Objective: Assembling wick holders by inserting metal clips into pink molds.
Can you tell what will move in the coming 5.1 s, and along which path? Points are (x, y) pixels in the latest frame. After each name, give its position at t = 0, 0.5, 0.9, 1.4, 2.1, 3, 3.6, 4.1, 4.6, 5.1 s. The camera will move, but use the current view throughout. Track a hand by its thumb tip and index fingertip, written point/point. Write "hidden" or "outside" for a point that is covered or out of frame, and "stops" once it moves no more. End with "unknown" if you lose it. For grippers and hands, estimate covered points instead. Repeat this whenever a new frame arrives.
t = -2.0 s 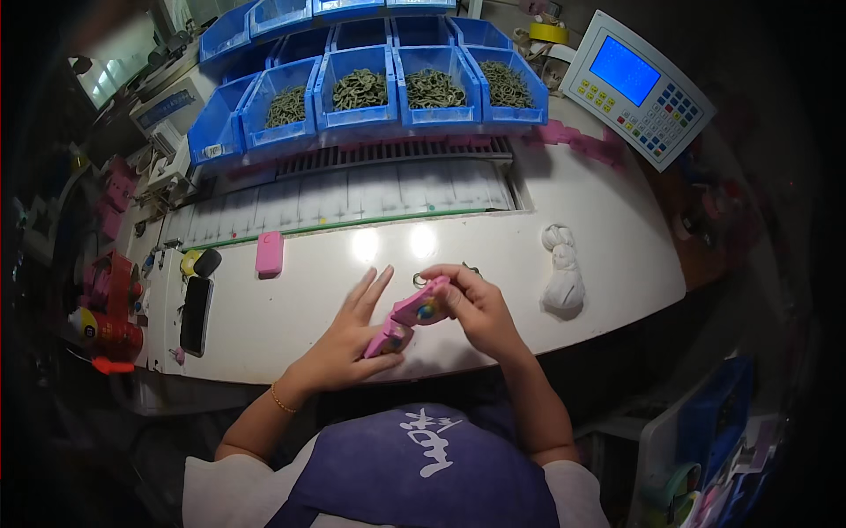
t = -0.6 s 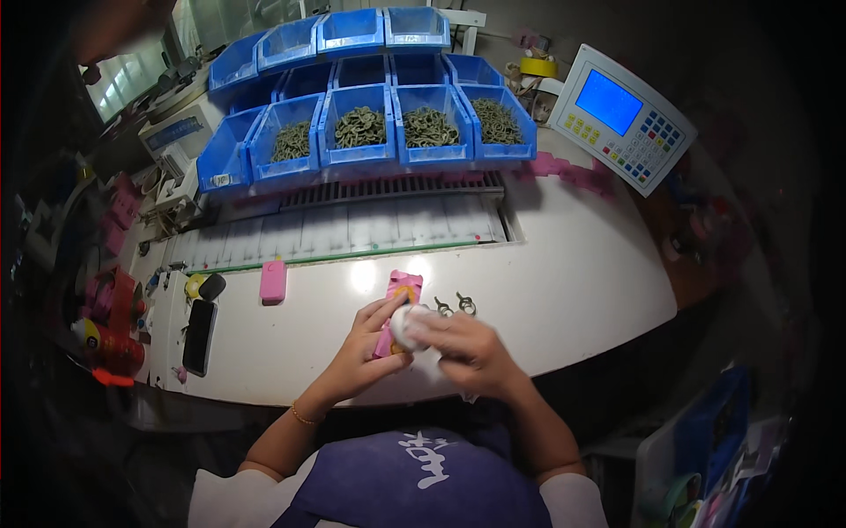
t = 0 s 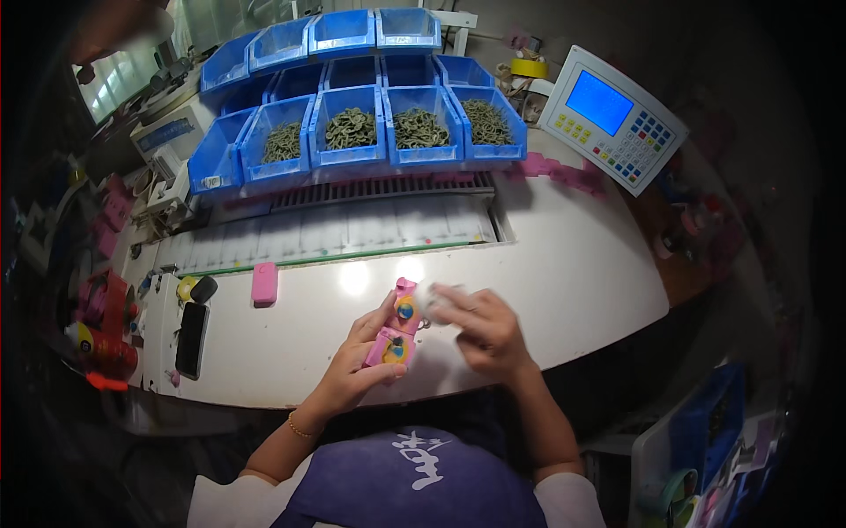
pink rubber mold with blue core: (398, 329) (397, 331) (404, 339) (407, 338) (340, 318) (130, 462) stops
white knotted cloth powder pouch: (449, 309) (375, 397) stops
row of pink rubber molds: (558, 172) (558, 172) (558, 172) (558, 172) (558, 172) (558, 172) (303, 160) (308, 239) (417, 238) (422, 279)
left hand: (402, 374)/(395, 300) (397, 351)/(401, 343) (413, 358)/(409, 322) (413, 354)/(408, 332) (348, 331)/(337, 311) (235, 312)/(215, 294) (255, 239)/(226, 199) (338, 245)/(324, 214) (398, 297)/(375, 246) (396, 351)/(370, 299)
right hand: (465, 333)/(436, 308) (398, 361)/(428, 295) (413, 354)/(417, 323) (412, 351)/(418, 327) (474, 348)/(476, 342) (474, 319)/(473, 300) (400, 83)/(403, 77) (434, 101)/(442, 84) (488, 185)/(494, 175) (447, 237)/(462, 221)

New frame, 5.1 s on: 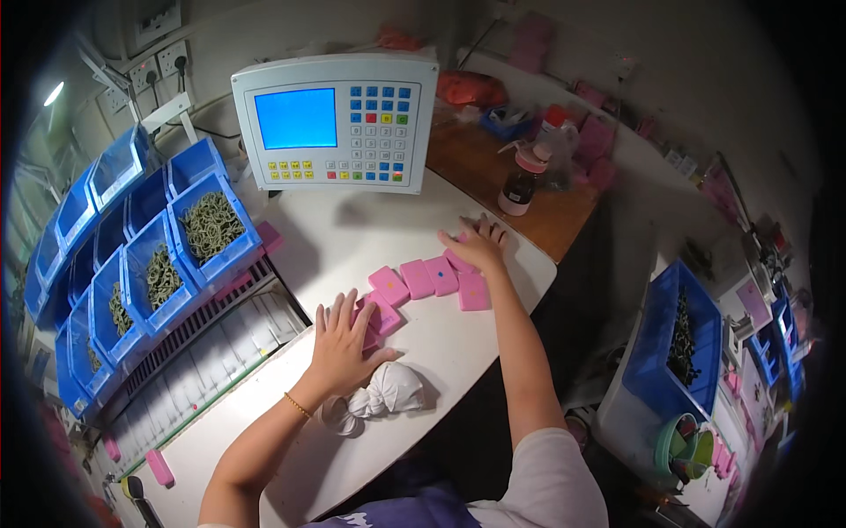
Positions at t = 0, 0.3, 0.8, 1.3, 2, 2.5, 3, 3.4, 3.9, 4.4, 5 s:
pink rubber mold with yellow cavity: (160, 467) (160, 467) (160, 467) (160, 467) (160, 467) (334, 252) (409, 326) (406, 322) (408, 331) (407, 326) (409, 321)
row of pink rubber molds: (420, 280) (410, 296) (415, 296) (418, 314) (617, 276) stops
left hand: (394, 351)/(368, 300) (408, 310)/(398, 266) (419, 323)/(413, 290) (419, 341)/(415, 314) (465, 332)/(469, 313) (355, 261)/(332, 251) (412, 344)/(407, 313) (385, 344)/(394, 298) (410, 348)/(409, 311) (390, 326)/(388, 298) (398, 318)/(411, 294)
right hand: (445, 237)/(460, 221) (446, 256)/(457, 237) (478, 278)/(496, 273) (457, 261)/(470, 263) (616, 344)/(622, 333) (576, 372)/(581, 363) (388, 348)/(403, 297) (392, 339)/(421, 318) (396, 347)/(405, 304) (415, 345)/(425, 310) (427, 335)/(421, 318)

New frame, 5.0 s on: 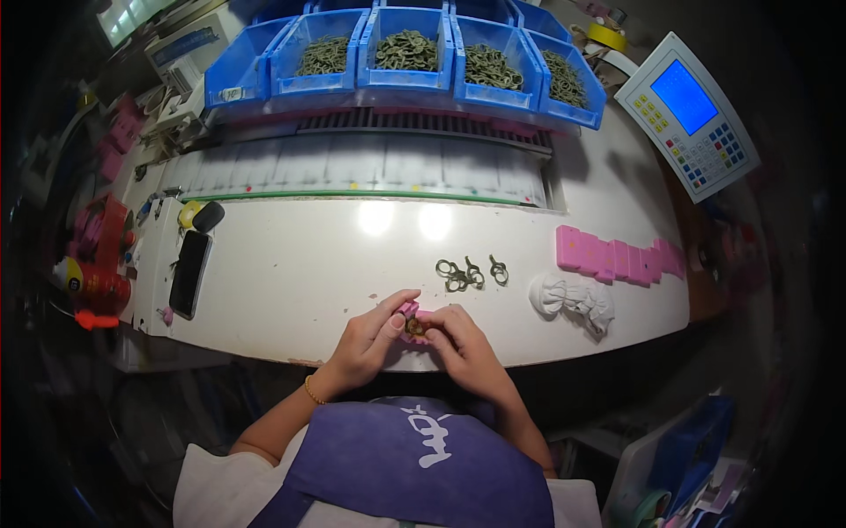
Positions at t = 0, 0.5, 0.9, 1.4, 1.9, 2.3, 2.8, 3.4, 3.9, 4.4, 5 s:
pink rubber mold with yellow cavity: (411, 321) (405, 322) (407, 338) (340, 347) (391, 314) (393, 312) (394, 307) (401, 307) (420, 332) (405, 343) (427, 341)
white knotted cloth powder pouch: (572, 300) (572, 300) (572, 300) (572, 300) (556, 317) (508, 320) (424, 338) (440, 338) (527, 325) stops
olive ring-shaped clip: (414, 326) (454, 298) (414, 315) stops
left hand: (401, 318)/(413, 293) (406, 333)/(405, 304) (405, 350)/(404, 315) (287, 302)/(362, 325) (348, 270)/(407, 291) (365, 265)/(410, 294) (371, 269)/(412, 292) (377, 271)/(416, 293) (410, 296)/(429, 324) (387, 291)/(423, 320) (415, 325)/(442, 325)
right hand: (429, 335)/(423, 318) (458, 302)/(452, 307) (421, 333)/(426, 307) (370, 387)/(367, 345) (555, 332)/(557, 289) (501, 355)/(492, 330) (438, 371)/(412, 342) (454, 371)/(433, 341) (430, 361)/(421, 341) (430, 371)/(419, 366) (433, 352)/(437, 343)

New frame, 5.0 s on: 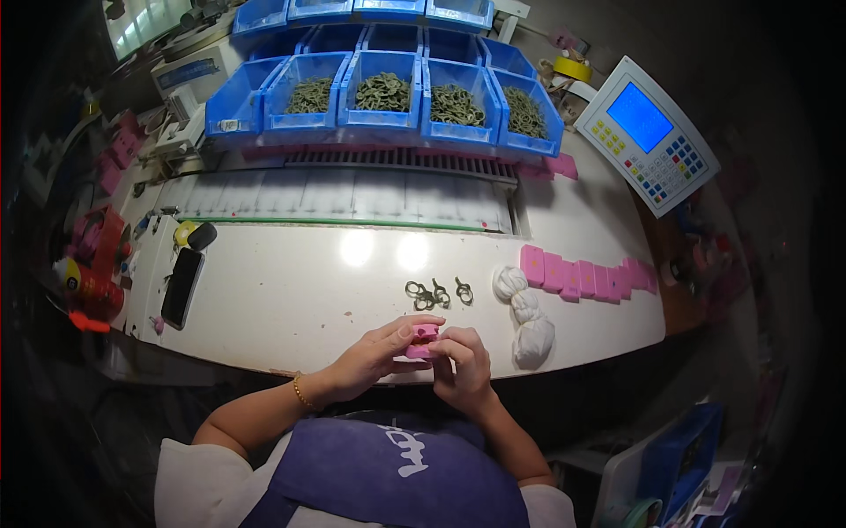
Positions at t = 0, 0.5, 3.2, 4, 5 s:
pink rubber mold with yellow cavity: (422, 341) (420, 349) (181, 185) stops
olive ring-shaped clip: (414, 289) (414, 289) (399, 266) (407, 317) (431, 305)
left hand: (410, 324)/(438, 323) (424, 365)/(427, 339) (392, 273)/(393, 274) (394, 306)/(404, 319) (413, 323)/(421, 312)
right hand: (430, 351)/(433, 341) (420, 365)/(427, 332) unknown

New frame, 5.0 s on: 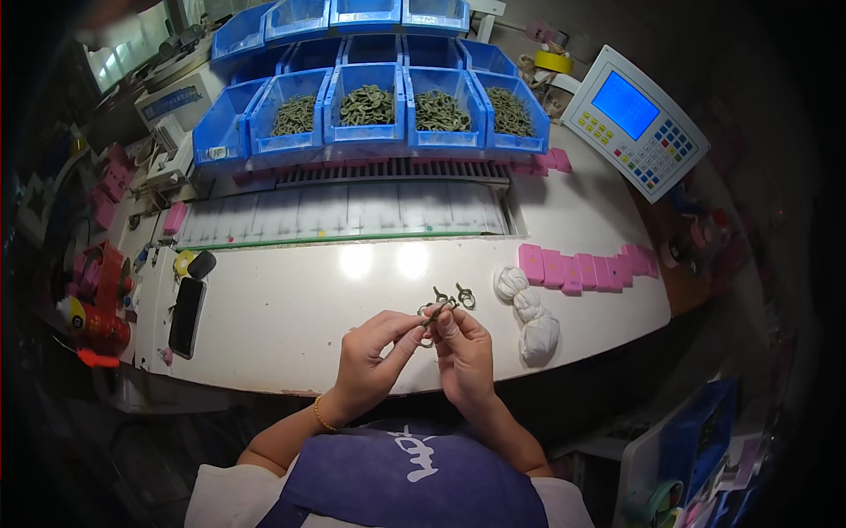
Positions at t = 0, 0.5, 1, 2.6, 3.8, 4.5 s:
olive ring-shaped clip: (435, 314) (434, 316) (430, 337) (442, 310) (491, 321) (491, 321)
left hand: (419, 334)/(425, 322) (411, 333)/(414, 323) (407, 330)/(415, 330) (380, 410)/(377, 408) (405, 337)/(402, 330) (422, 362)/(430, 369)
right hand: (446, 316)/(432, 311) (428, 326)/(422, 318) (420, 333)/(418, 326) (438, 314)/(446, 307) (480, 348)/(481, 337) (434, 341)/(427, 355)

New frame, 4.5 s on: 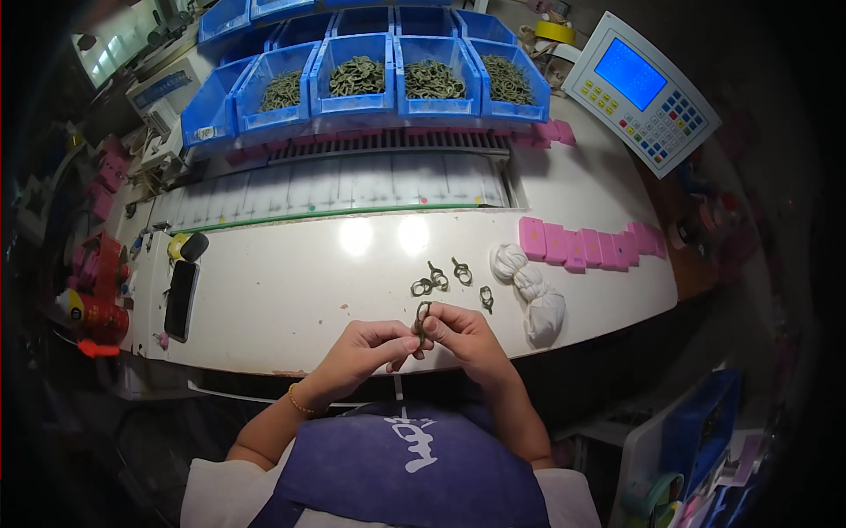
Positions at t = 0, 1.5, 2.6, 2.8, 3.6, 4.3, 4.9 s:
olive ring-shaped clip: (422, 321) (427, 312) (413, 319) (405, 317) (395, 321) (397, 321) (407, 324)
left hand: (412, 341)/(421, 349) (405, 329)/(416, 338) (416, 335)/(410, 320) (412, 332)/(406, 322) (401, 333)/(404, 329) stops
right hand: (425, 319)/(419, 334) (430, 319)/(419, 317) (423, 327)/(427, 320) (416, 330)/(420, 321) (414, 339)/(438, 317) (418, 339)/(438, 318) (430, 340)/(450, 318)

